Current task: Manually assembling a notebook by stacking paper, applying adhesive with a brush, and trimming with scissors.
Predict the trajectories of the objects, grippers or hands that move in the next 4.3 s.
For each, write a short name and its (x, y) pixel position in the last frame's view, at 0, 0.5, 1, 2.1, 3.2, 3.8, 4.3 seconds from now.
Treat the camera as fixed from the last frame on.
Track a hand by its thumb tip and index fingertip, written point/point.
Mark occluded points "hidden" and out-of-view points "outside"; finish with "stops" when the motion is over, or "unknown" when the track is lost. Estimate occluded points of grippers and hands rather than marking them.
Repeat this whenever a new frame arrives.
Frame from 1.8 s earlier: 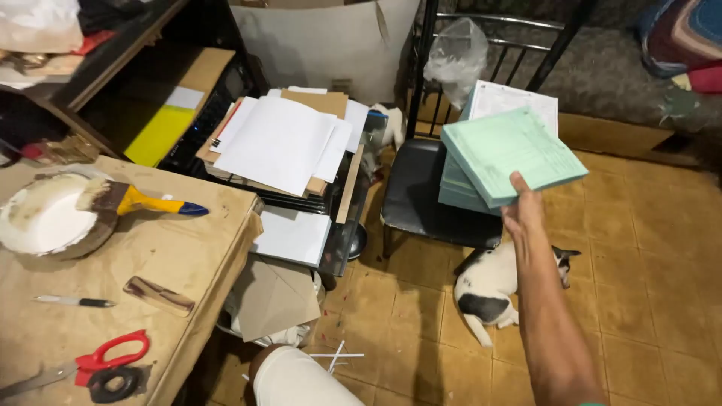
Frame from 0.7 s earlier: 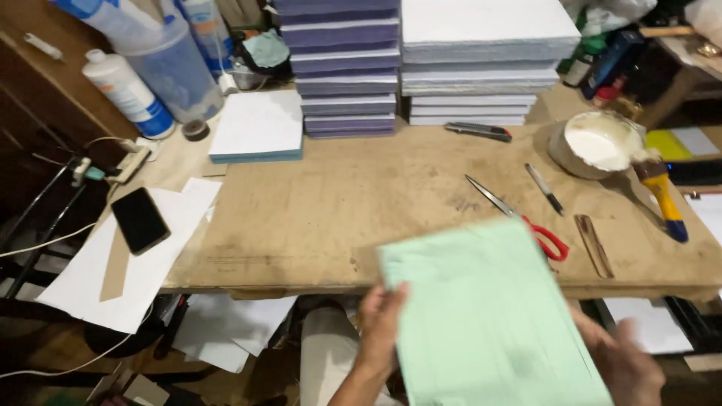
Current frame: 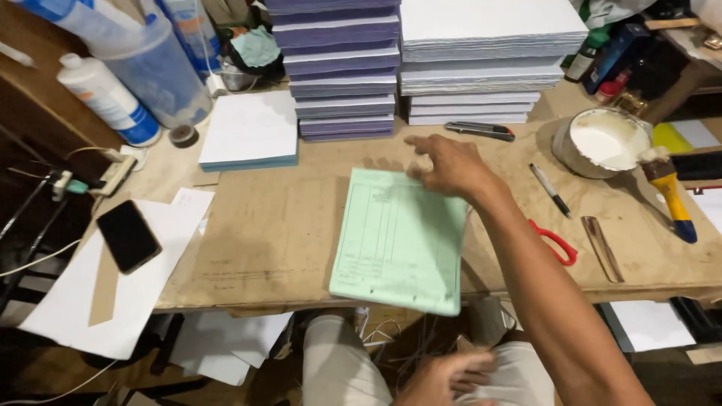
left hand: (490, 405)/(495, 359) (373, 303)/(356, 270) (383, 313)/(370, 291) (250, 337)/(254, 321) (249, 345)/(250, 333) (253, 352)/(253, 338) (225, 346)/(230, 330)
right hand: (412, 170)/(407, 139) (449, 312)/(451, 268) (464, 296)/(465, 262) (458, 290)/(464, 258) (450, 291)/(464, 257) stops

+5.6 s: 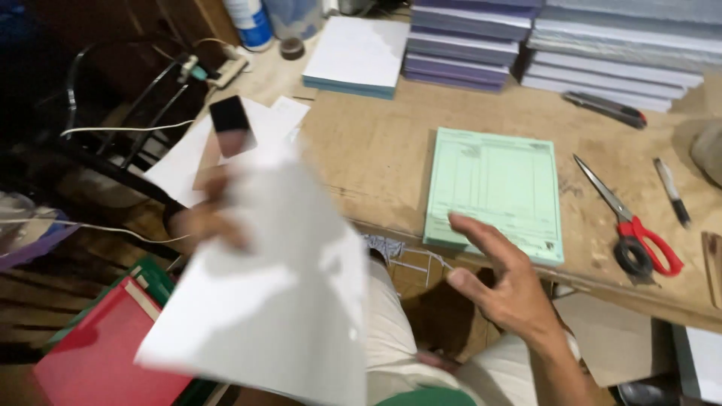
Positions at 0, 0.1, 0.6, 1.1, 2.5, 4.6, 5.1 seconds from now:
white paper sheet: (276, 288) (329, 269) (550, 152) (591, 199) (492, 259) hidden (513, 259)
white paper sheet: hidden hidden hidden (466, 146) hidden (431, 215) (505, 171)
left hand: (223, 239)/(214, 240) (261, 217)/(248, 207) (408, 228)/(427, 194) (423, 234)/(428, 226) (408, 256)/(410, 252) (386, 236)/(396, 233) (449, 269)/(462, 280)
right hand: (453, 274)/(458, 216) (443, 269)/(460, 189) (625, 164)/(626, 133) (609, 261)/(617, 256) (593, 297)/(589, 262) unknown

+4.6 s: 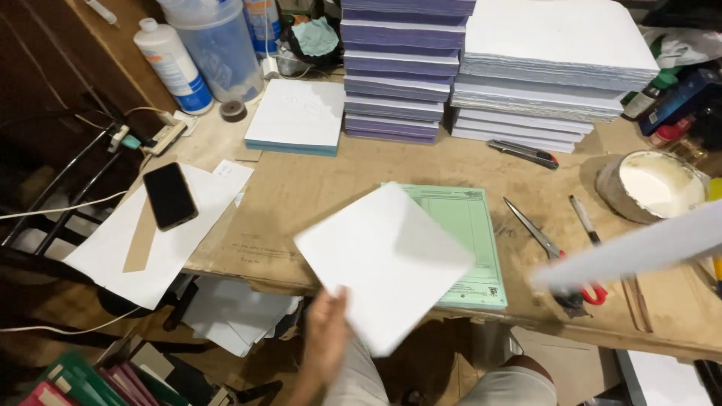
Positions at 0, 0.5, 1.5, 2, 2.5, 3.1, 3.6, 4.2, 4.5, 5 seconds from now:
white paper sheet: hidden (464, 302) (455, 233) (440, 238) (443, 236) (444, 224) (441, 225) (442, 224) (448, 234) (449, 233)
white paper sheet: (384, 265) (446, 218) (430, 285) (433, 290) (436, 296) (442, 283) (442, 284) (440, 284) (443, 294) (447, 294)
left hand: (342, 291)/(353, 284) (407, 317)/(421, 326) (379, 274)/(378, 257) (385, 297)/(372, 267) (379, 298)/(366, 274) (384, 292)/(373, 273) (384, 293)/(375, 273) (377, 306)/(373, 286) (374, 313)/(374, 291) (383, 297)/(379, 275)

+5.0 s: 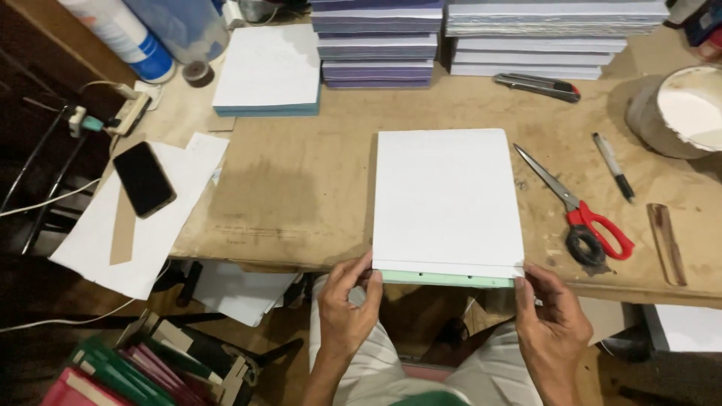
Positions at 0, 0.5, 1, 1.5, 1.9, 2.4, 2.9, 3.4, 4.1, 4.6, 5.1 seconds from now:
left hand: (377, 275)/(370, 251) (378, 276)/(372, 249) (377, 277)/(367, 249) (377, 277)/(368, 254) (378, 284)/(370, 262) (377, 285)/(370, 263) (376, 287)/(370, 266) (425, 251)/(432, 227) (447, 260)/(444, 220) (450, 259)/(447, 219) (455, 262)/(451, 212)
right hand: (518, 282)/(530, 267) (518, 281)/(531, 267) (530, 283)/(535, 268) (531, 284)/(534, 268) (534, 284)/(535, 274) (533, 284)/(535, 274) (532, 286)/(532, 273) (716, 217)/(694, 214) outside outside outside

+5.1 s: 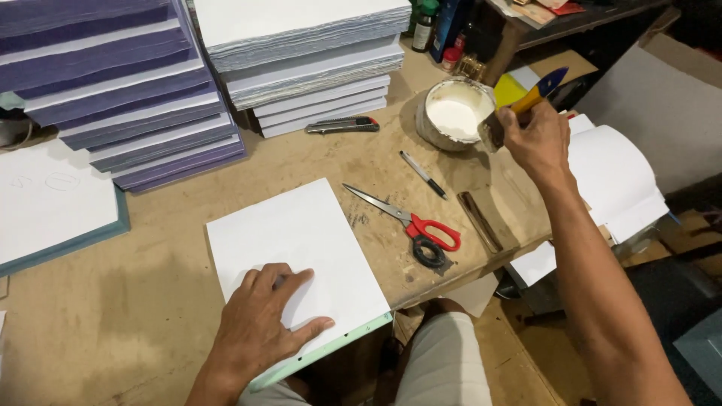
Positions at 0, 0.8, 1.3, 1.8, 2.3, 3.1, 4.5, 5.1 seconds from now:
yellow-handled glue brush: (523, 104) (322, 385) (382, 350) (440, 328) outside outside (446, 291) outside
left hand: (329, 324)/(308, 276) (303, 311)/(303, 282) (306, 312)/(303, 282) (309, 311)/(298, 284) (310, 307)/(298, 284) stops
right hand: (504, 109)/(524, 128) (324, 388)/(328, 365) (380, 356)/(386, 329) (420, 323)/(430, 312) outside outside (429, 297)/(430, 282) outside

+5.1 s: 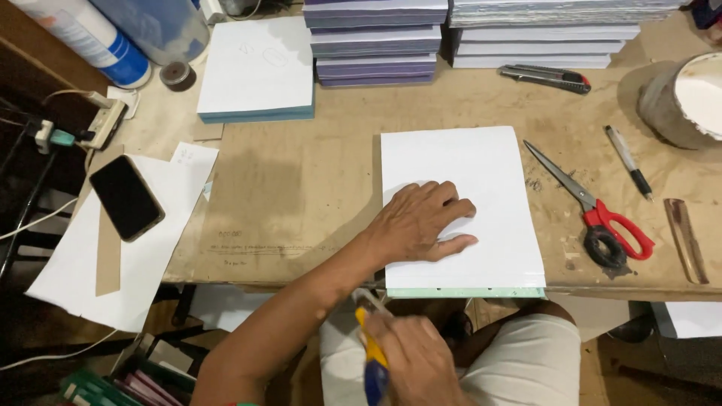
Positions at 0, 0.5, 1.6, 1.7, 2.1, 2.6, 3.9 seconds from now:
white paper sheet: (460, 204) (460, 204) (443, 207) (449, 202) (462, 190) (576, 160) (642, 226)
white paper sheet: hidden hidden hidden hidden (472, 282) (468, 222) (243, 239)
yellow-handled glue brush: (371, 338) (416, 333) outside stops
left hand: (471, 240)/(465, 217) (472, 240)/(468, 216) (484, 262)/(476, 218) (484, 263)/(476, 217) (453, 216)/(459, 200) (428, 254)/(370, 211) (179, 253)/(148, 242)
right hand: (375, 335)/(373, 313) (411, 332)/(416, 316) (489, 131)/(500, 116) (498, 130)/(513, 115) (525, 188)/(518, 190) (632, 203)/(606, 186) (698, 293)/(684, 295)

